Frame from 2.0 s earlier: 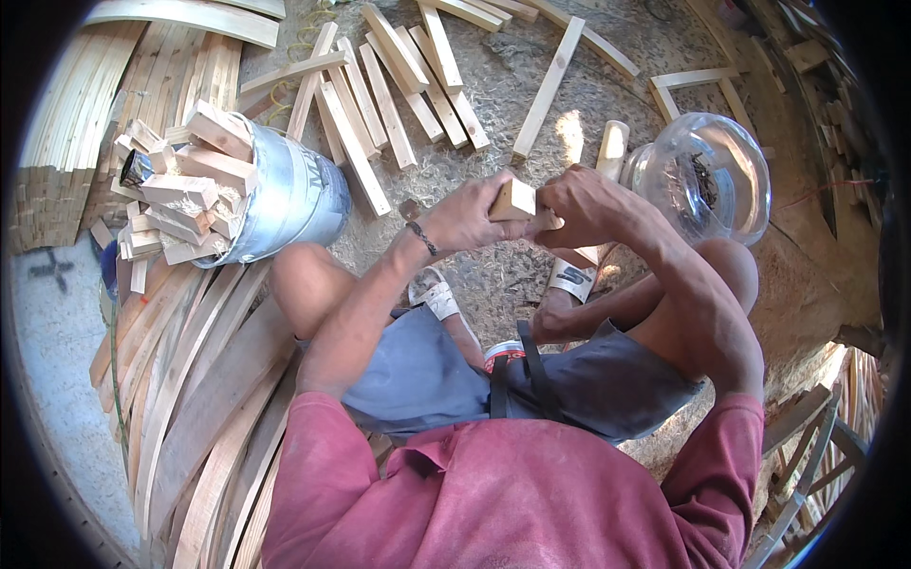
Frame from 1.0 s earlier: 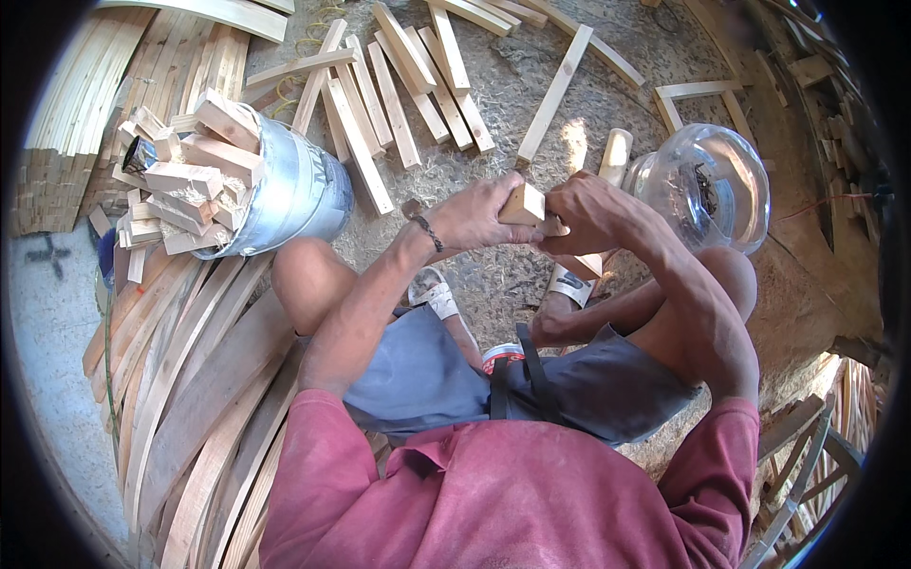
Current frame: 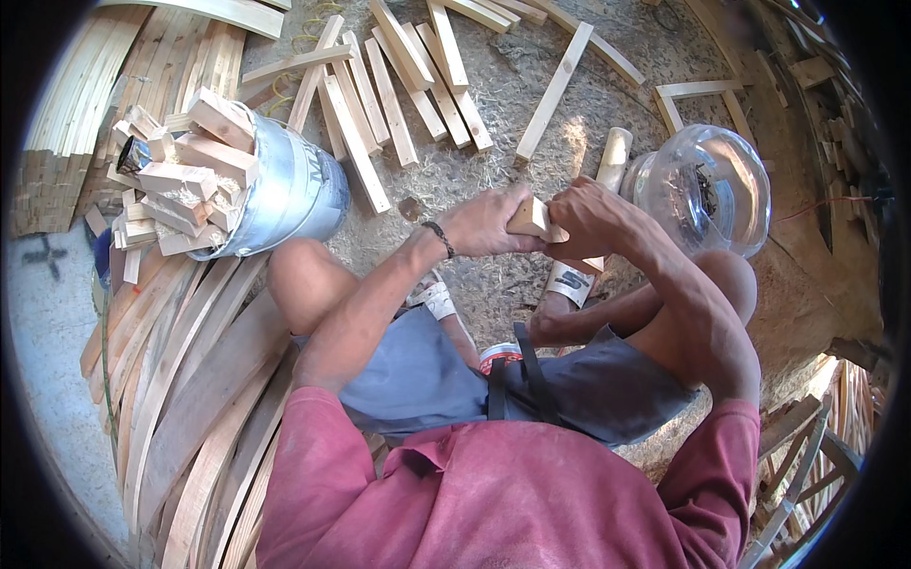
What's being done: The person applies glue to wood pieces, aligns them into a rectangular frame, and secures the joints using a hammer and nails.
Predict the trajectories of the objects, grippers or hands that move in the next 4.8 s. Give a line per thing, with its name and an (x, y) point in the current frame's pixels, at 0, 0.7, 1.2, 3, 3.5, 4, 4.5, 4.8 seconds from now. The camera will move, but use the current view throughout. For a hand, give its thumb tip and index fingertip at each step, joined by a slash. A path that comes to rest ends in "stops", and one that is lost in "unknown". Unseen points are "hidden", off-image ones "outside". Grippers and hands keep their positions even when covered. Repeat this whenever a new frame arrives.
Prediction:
long wooden batten: (525, 219) (513, 203) (492, 206) (475, 214) (477, 220) (472, 228) (475, 230) (554, 63)
shorter wooden batten: (576, 255) (568, 244) (563, 237) (598, 226) (601, 230) (601, 240) (624, 236) (643, 157)
left hand: (547, 253)/(521, 213) (541, 239)/(528, 190) (537, 231)/(533, 181) (479, 159)/(502, 153) (512, 190)/(516, 156) (517, 220)/(515, 165) (527, 228)/(525, 154) (598, 121)/(562, 21)
right hand: (554, 243)/(567, 227) (553, 235)/(569, 214) (553, 226)/(570, 201) (567, 222)/(567, 185) (566, 221)/(574, 195) (563, 229)/(577, 208) (570, 223)/(584, 199) (617, 136)/(625, 108)

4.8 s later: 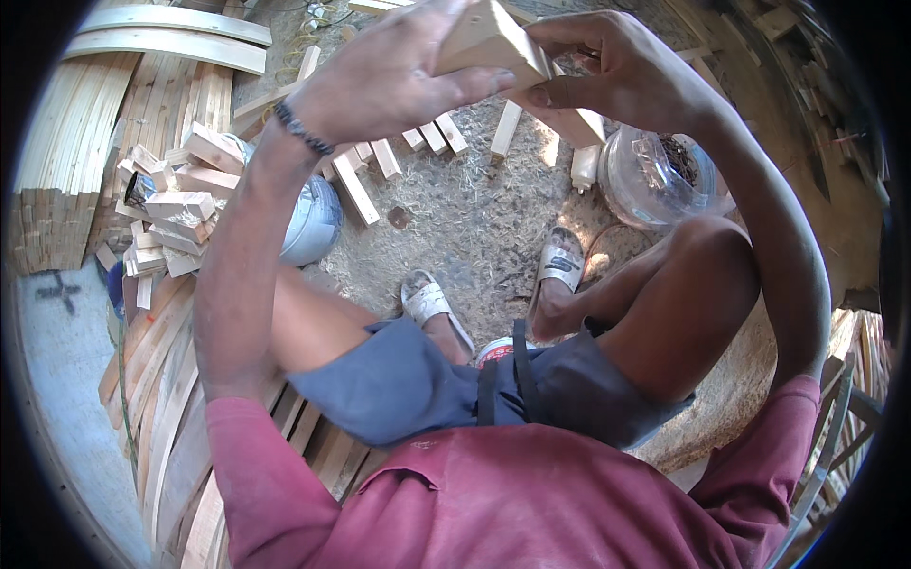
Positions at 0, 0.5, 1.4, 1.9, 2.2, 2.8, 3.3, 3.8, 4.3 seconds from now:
long wooden batten: (463, 50) (416, 168) (425, 174) (427, 172) (422, 171) (422, 173) (428, 174) stops
shorter wooden batten: (565, 114) (550, 150) (528, 169) stops
dark metal nail: hidden hidden (556, 161) (560, 141) (535, 138) (533, 138) (525, 145) (520, 147) (517, 146)
left hand: (506, 89)/(470, 12) (526, 155)/(511, 131) (523, 167)/(513, 142) (521, 165)/(513, 142) (525, 163)/(517, 140) (525, 166)/(516, 141) stops
right hand: (529, 99)/(540, 73) (537, 162)/(532, 141) (546, 164)/(552, 154) (558, 143)/(555, 136) (541, 128)/(541, 120) (538, 145)/(540, 121) (510, 170)/(525, 139) (509, 171)/(526, 140) (525, 167)/(522, 142)

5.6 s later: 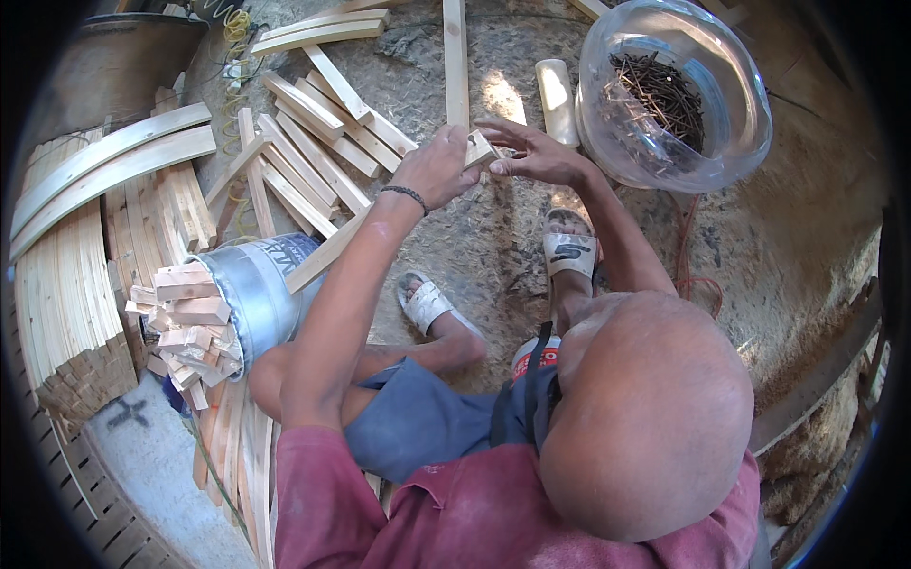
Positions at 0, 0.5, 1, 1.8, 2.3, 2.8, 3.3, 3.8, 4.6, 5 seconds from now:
dark metal nail: (475, 144) (473, 142) (473, 144) (469, 145) (461, 147) stops
left hand: (478, 170)/(456, 142) (476, 172)/(462, 139) (472, 174)/(456, 141) (472, 174)/(455, 148) (466, 176)/(447, 152) (467, 178)/(450, 152) (465, 176)/(446, 151) (462, 180)/(442, 156) stops
right hand: (489, 163)/(478, 126) (486, 146)/(477, 139) (492, 162)/(477, 136) (493, 161)/(488, 142) (487, 162)/(481, 146) (491, 162)/(486, 142) (489, 161)/(483, 140) (484, 168)/(485, 152) (472, 182)/(479, 144) (469, 174)/(477, 140)

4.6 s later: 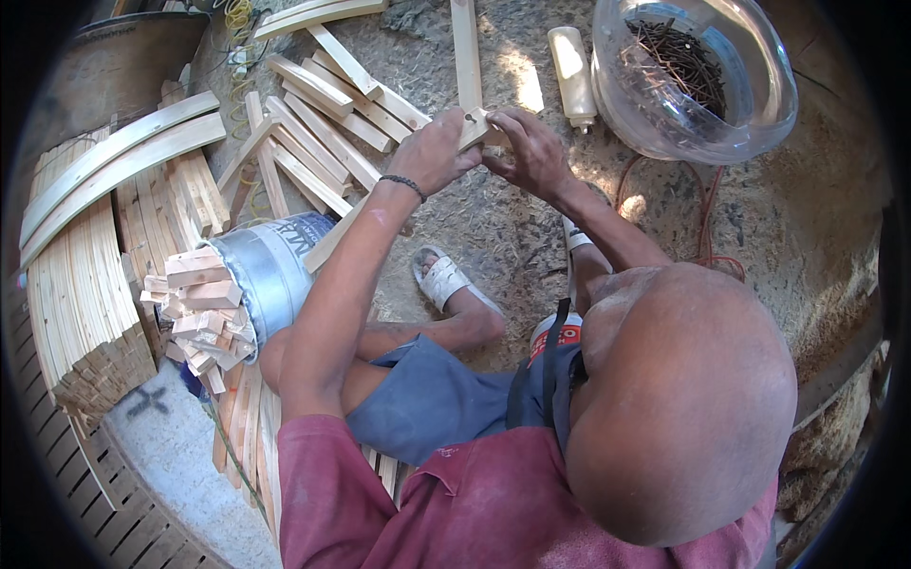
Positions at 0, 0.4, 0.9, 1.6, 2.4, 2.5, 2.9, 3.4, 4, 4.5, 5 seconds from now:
right hand: (485, 153)/(490, 114) (481, 145)/(487, 109) (487, 142)/(490, 108) (488, 141)/(490, 107) (490, 143)/(488, 107) (490, 142)/(488, 110) (486, 139)/(483, 107) (490, 143)/(474, 112) (497, 146)/(476, 115) (502, 138)/(487, 112) (504, 137)/(488, 112)

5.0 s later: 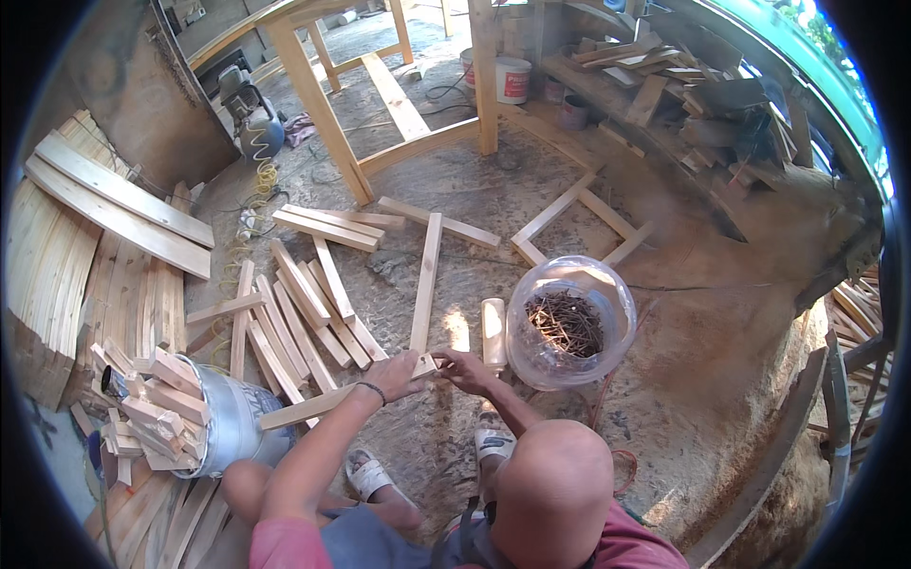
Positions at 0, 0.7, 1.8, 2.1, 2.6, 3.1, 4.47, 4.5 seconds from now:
long wooden batten: (342, 397) (346, 393) (348, 388) (356, 383) (412, 364) (407, 363) (346, 388) (346, 389)
claw hammer: hidden hidden hidden hidden hidden (552, 471) (535, 436) (536, 436)
right hand: (438, 376)/(430, 356) (444, 371)/(435, 352) (444, 368)/(439, 350) (436, 371)/(427, 353) (456, 387)/(458, 365) (550, 482)/(558, 471) (496, 418)/(510, 396) (484, 411)/(500, 387)

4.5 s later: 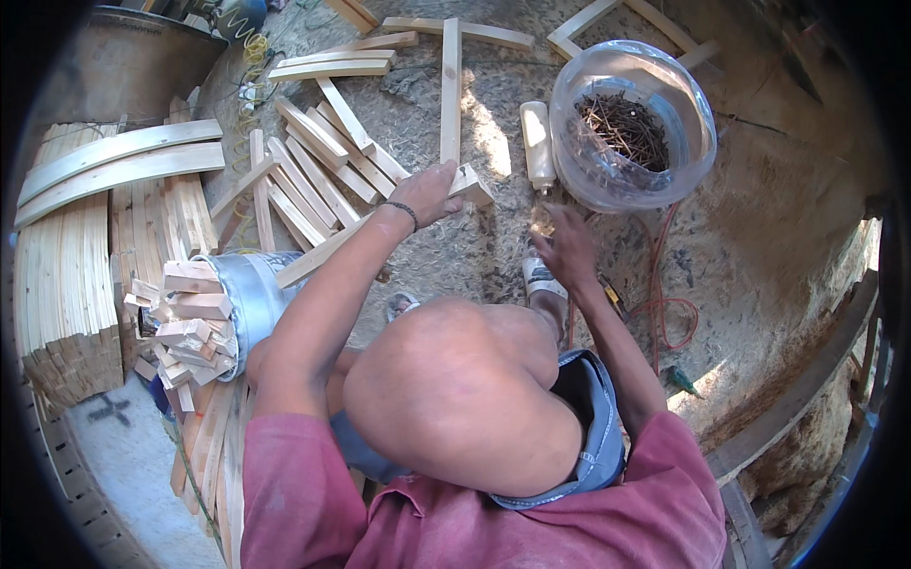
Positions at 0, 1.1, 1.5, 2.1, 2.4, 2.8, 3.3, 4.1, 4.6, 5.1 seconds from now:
claw hammer: (599, 282) (599, 282) (579, 271) (570, 251) (482, 194) (452, 196) (470, 195) (437, 104) (495, 185) (482, 217)
right hand: (531, 237)/(548, 207) (465, 201)/(475, 165) (562, 254)/(568, 231) (586, 276)/(593, 271) (534, 220)/(535, 206) (522, 211)/(523, 202) (544, 206)/(544, 209) (536, 162)/(530, 158) (541, 210)/(545, 217) (531, 229)/(541, 228)

